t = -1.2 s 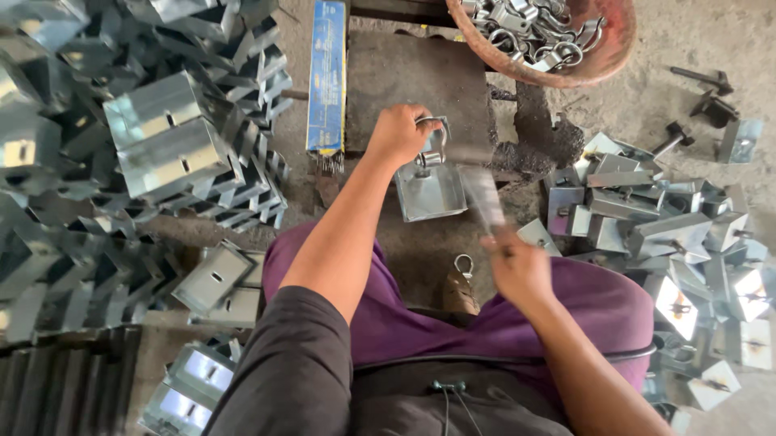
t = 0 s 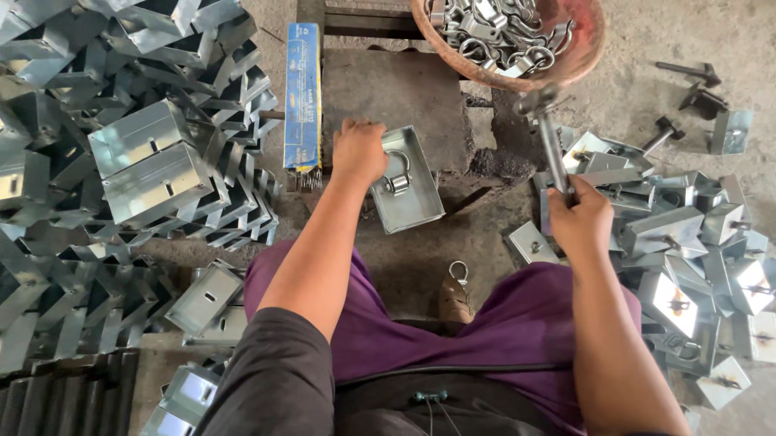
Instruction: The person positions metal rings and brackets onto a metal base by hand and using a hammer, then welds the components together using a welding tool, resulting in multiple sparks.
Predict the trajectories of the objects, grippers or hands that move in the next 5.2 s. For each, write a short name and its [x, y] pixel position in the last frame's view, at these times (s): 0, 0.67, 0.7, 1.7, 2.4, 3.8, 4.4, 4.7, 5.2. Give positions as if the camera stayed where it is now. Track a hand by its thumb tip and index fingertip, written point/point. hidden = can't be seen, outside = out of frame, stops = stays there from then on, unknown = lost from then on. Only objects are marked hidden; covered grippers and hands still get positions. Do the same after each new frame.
steel-handled hammer: [550, 145] [534, 157] [535, 156] [556, 187] stops
open galvanized metal box: [405, 182] [421, 128] [420, 137] [403, 137] [402, 133] [408, 135] stops
metal ring with bracket: [395, 173] hidden hidden [401, 125] stops
black welding electrode holder: hidden hidden hidden hidden [689, 211] [488, 185] [483, 187] stops
left hand: [379, 153]/[383, 135] [404, 148]/[399, 150] [406, 159]/[399, 161] [403, 125]/[398, 119] [395, 118]/[395, 111] stops
right hand: [551, 192]/[559, 182] [524, 199]/[536, 180] [524, 199]/[536, 180] [649, 346]/[639, 363] [733, 213]/[692, 192] [471, 209]/[496, 172] [465, 210]/[492, 174] stops

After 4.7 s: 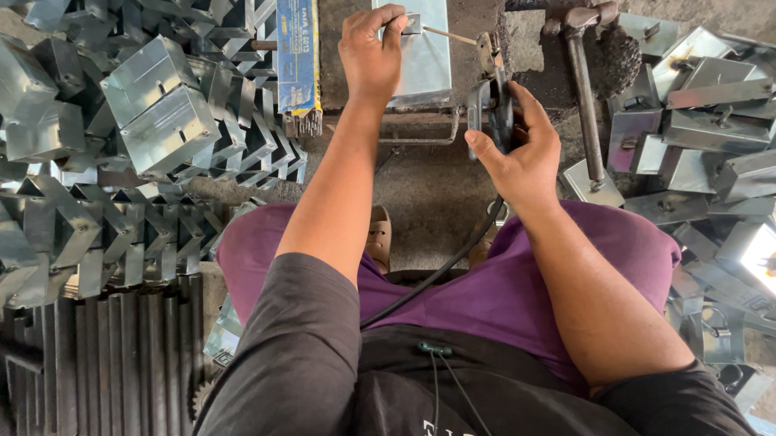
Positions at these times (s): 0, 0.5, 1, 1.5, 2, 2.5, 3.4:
black welding electrode holder: [492, 102] [490, 101] [487, 100] [482, 103] [485, 102] [510, 91] [508, 96]
right hand: [468, 133]/[509, 86] [464, 134]/[506, 86] [465, 132]/[501, 83] [461, 134]/[499, 87] [464, 129]/[502, 87] [492, 114]/[526, 75] [490, 118]/[523, 78]

